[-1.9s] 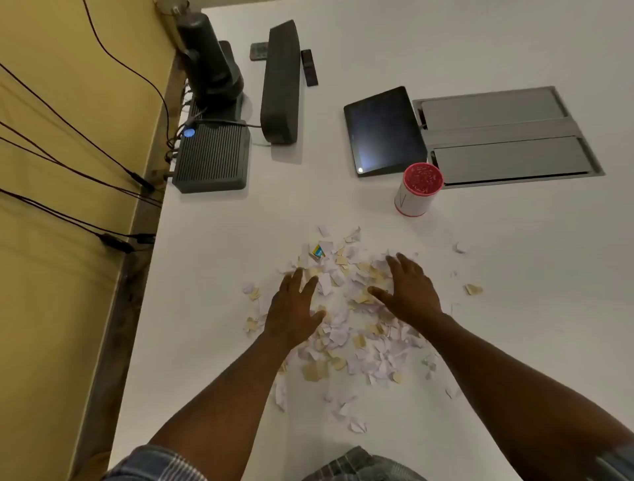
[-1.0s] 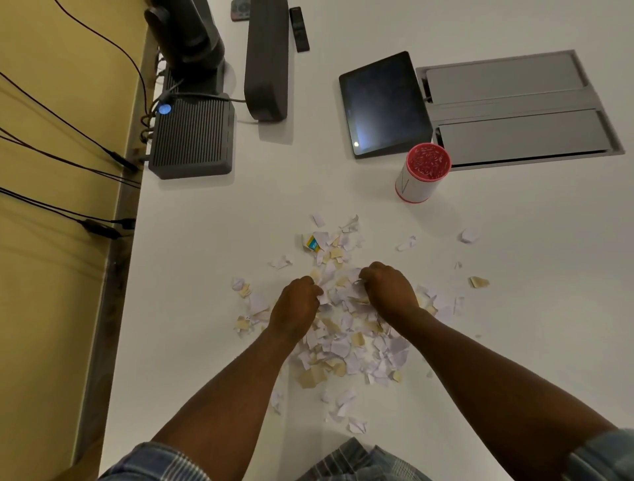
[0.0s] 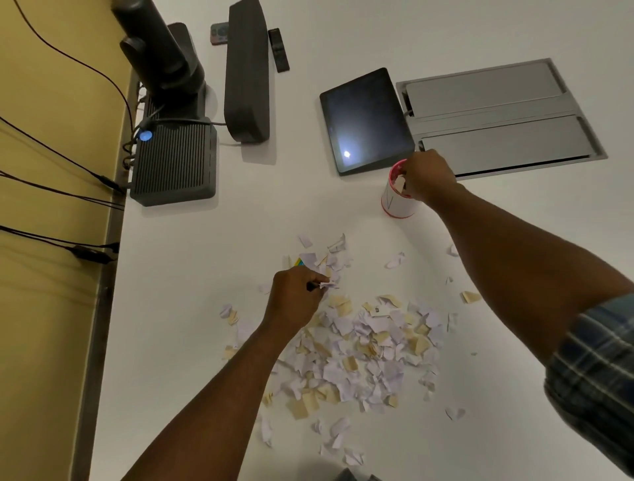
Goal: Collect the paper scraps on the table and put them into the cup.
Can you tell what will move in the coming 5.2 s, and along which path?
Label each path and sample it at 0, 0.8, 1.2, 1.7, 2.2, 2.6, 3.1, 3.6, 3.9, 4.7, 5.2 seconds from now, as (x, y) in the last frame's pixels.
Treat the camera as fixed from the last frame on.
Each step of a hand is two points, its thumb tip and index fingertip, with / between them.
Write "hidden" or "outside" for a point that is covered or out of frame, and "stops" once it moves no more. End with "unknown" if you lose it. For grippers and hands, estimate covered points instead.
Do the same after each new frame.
pile of white and yellow paper scraps: (352, 352) (352, 352) (352, 352) (339, 346) (336, 346) (351, 351) (351, 351) (351, 351) (351, 351) (351, 351) (346, 348)
handful of white paper scraps: (321, 286) (429, 177) hidden hidden hidden hidden hidden hidden hidden hidden hidden
handful of white and yellow scraps: hidden hidden hidden hidden hidden (341, 284) (406, 174) (401, 184) (439, 164) hidden hidden
paper scraps with multicolored piece: (300, 262) hidden hidden hidden (307, 269) (307, 287) (349, 217) (375, 176) (415, 168) (413, 184) (413, 184)
left hand: (325, 287)/(324, 279) (425, 176)/(424, 169) (421, 182)/(420, 173) (321, 264)/(315, 237) (315, 285)/(313, 273) (308, 290)/(307, 287) (353, 225)/(350, 222) (386, 182)/(381, 175) (414, 169)/(411, 163) (371, 214)/(371, 212) (301, 341)/(283, 306)
right hand: (407, 182)/(413, 173) (477, 246)/(458, 236) (461, 269)/(477, 248) (367, 277)/(379, 249) (326, 296)/(323, 264) (349, 284)/(346, 287) (412, 179)/(413, 178) (399, 178)/(405, 172) (445, 163)/(441, 162) (463, 275)/(477, 263) (403, 325)/(415, 303)

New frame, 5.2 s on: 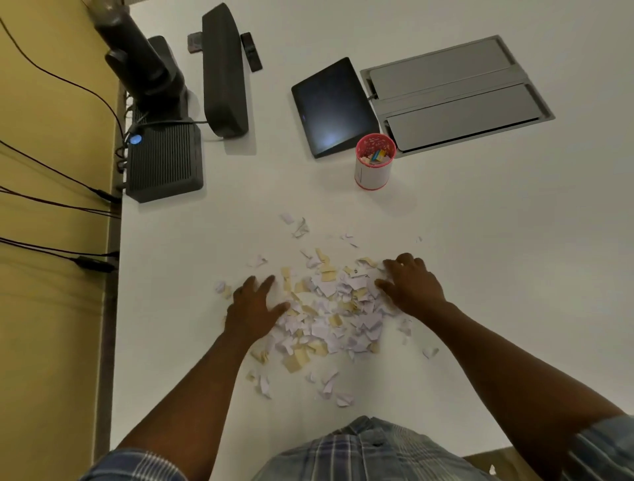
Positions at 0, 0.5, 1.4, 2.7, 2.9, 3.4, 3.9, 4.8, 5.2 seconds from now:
handful of white and yellow scraps: hidden (370, 292) (382, 167) hidden hidden hidden hidden hidden hidden
handful of white and yellow scraps: hidden (305, 307) (306, 250) (380, 132) (388, 146) (384, 156) (375, 152) hidden hidden
single white paper scrap: hidden hidden hidden (397, 179) (397, 179) (397, 179) (395, 184) (375, 148) (378, 150)
left hand: (288, 305)/(270, 277) (303, 311)/(304, 302) (305, 253)/(301, 248) (376, 128)/(377, 125) (384, 147)/(383, 139) (377, 159)/(377, 144) (357, 134)/(362, 135) (331, 255)/(324, 238) (317, 264)/(323, 256)
right hand: (378, 281)/(388, 262) (378, 295)/(373, 293) (382, 171)/(385, 166) (419, 201)/(410, 196) (414, 219)/(407, 213) (398, 191)/(405, 179) (401, 182)/(399, 186) (367, 161)/(370, 156) (343, 277)/(345, 244)

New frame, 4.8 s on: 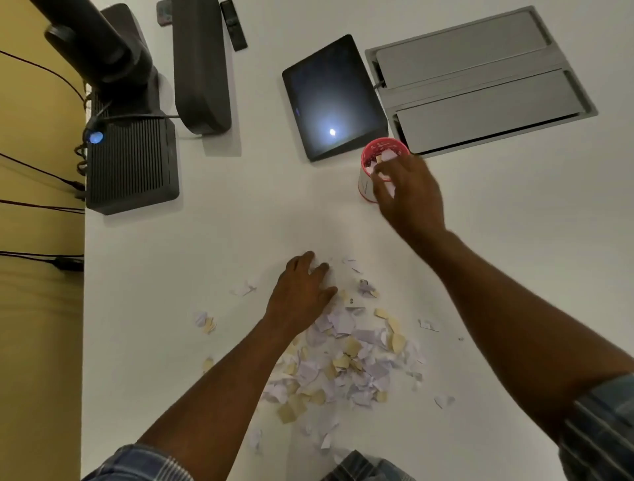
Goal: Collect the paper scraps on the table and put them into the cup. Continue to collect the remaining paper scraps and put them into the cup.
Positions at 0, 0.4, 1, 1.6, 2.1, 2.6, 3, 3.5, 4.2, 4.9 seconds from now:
pile of white and yellow paper scraps: (339, 355) (336, 356) (329, 359) (329, 359) (329, 359) (329, 359) (329, 359) (329, 359) (329, 359) (320, 354)
small bunch of paper scraps: hidden hidden (349, 291) (390, 152) (382, 157) hidden hidden hidden hidden hidden
small bunch of paper scraps: hidden hidden (308, 305) (316, 272) (331, 235) (398, 161) hidden hidden hidden hidden
left hand: (332, 284)/(323, 261) (315, 295)/(322, 283) (302, 303)/(306, 297) (319, 271)/(317, 269) (337, 235)/(333, 232) (396, 159)/(387, 150) (388, 165)/(385, 163) (376, 174)/(375, 163) (240, 390)/(233, 364) (267, 453)/(231, 388)
right hand: (378, 178)/(381, 170) (345, 310)/(348, 268) (355, 286)/(347, 280) (388, 142)/(390, 140) (380, 151)/(388, 141) (438, 234)/(432, 225) (448, 244)/(441, 237) (409, 274)/(404, 264) (358, 399)/(370, 359) (317, 478)/(370, 405)

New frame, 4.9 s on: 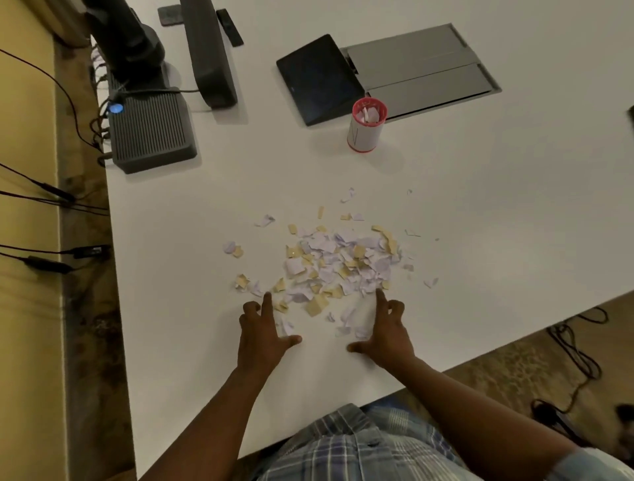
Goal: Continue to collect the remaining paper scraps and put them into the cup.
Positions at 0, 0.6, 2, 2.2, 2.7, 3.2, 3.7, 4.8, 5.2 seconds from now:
pile of white and yellow paper scraps: (332, 268) (331, 267) (336, 267) (336, 267) (336, 267) (336, 267) (336, 267) (336, 272) (333, 284)
small bunch of paper scraps: hidden (367, 254) (361, 117) (362, 117) (365, 116) hidden hidden hidden hidden
small bunch of paper scraps: hidden (318, 282) (315, 167) (311, 166) (329, 130) hidden hidden hidden hidden
left hand: (303, 335)/(265, 293) (326, 290)/(317, 273) (322, 167)/(320, 164) (319, 164)/(315, 161) (334, 128)/(332, 127) (384, 102)/(380, 93) (368, 111)/(366, 114) (322, 264)/(309, 233) (316, 258)/(315, 256)
right hand: (345, 348)/(378, 289) (369, 270)/(368, 249) (363, 120)/(369, 105) (367, 119)/(367, 113) (370, 109)/(366, 99) (407, 142)/(404, 133) (425, 178)/(420, 173) (357, 248)/(368, 216) (349, 254)/(343, 249)

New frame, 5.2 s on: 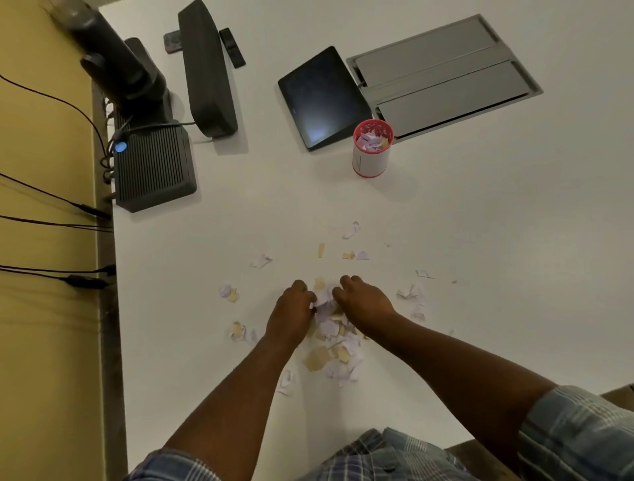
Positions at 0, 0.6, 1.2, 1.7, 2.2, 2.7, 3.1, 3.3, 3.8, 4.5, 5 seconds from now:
handful of white paper scraps: (337, 300) (379, 238) (371, 119) (370, 131) (369, 141) (369, 141) (368, 141) (368, 141) hidden hidden hidden
handful of white paper scraps: (316, 303) (307, 274) (308, 265) (311, 261) (315, 257) (316, 254) (312, 246) (316, 231) (361, 137) (384, 142) (385, 140)
left hand: (313, 305)/(313, 301) (300, 275)/(302, 277) (304, 265)/(304, 273) (309, 261)/(308, 257) (313, 256)/(310, 254) (312, 254)/(310, 256) (307, 246)/(305, 246) (311, 232)/(310, 235) (355, 140)/(355, 146) (376, 147)/(378, 129) (383, 139)/(385, 131)
right hand: (349, 301)/(343, 295) (379, 241)/(381, 251) (372, 118)/(378, 133) (372, 145)/(374, 142) (368, 142)/(370, 127) (371, 145)/(372, 138) (368, 145)/(374, 132) (370, 123)/(376, 119) (411, 214)/(415, 207) (397, 220)/(411, 197) (396, 219)/(411, 196)

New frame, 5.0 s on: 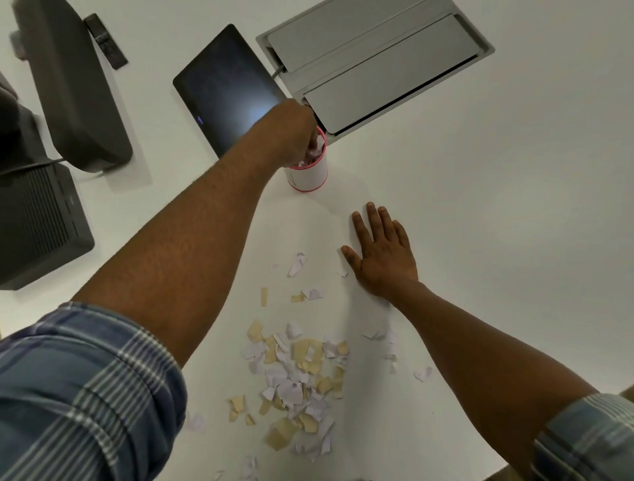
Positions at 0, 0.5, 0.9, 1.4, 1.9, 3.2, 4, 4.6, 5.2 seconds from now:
handful of white and yellow scraps: hidden hidden hidden hidden hidden (304, 391) (311, 208) (287, 137) hidden
handful of white and yellow scraps: hidden hidden hidden hidden hidden (274, 410) (226, 308) (231, 307) (224, 302)
left hand: (311, 150)/(312, 137) (310, 147)/(312, 146) (287, 142)/(302, 128) (185, 280)/(195, 264) (185, 391)/(167, 374) (274, 413)/(278, 408) (233, 301)/(230, 299) (236, 298)/(233, 298) (229, 292)/(228, 292)
right hand: (346, 245)/(360, 210) (347, 245)/(360, 210) (346, 246)/(358, 211) (354, 251)/(357, 232) (375, 309)/(387, 285) (316, 400)/(313, 398) (307, 208)/(306, 209) (280, 151)/(298, 134) (304, 153)/(306, 143)

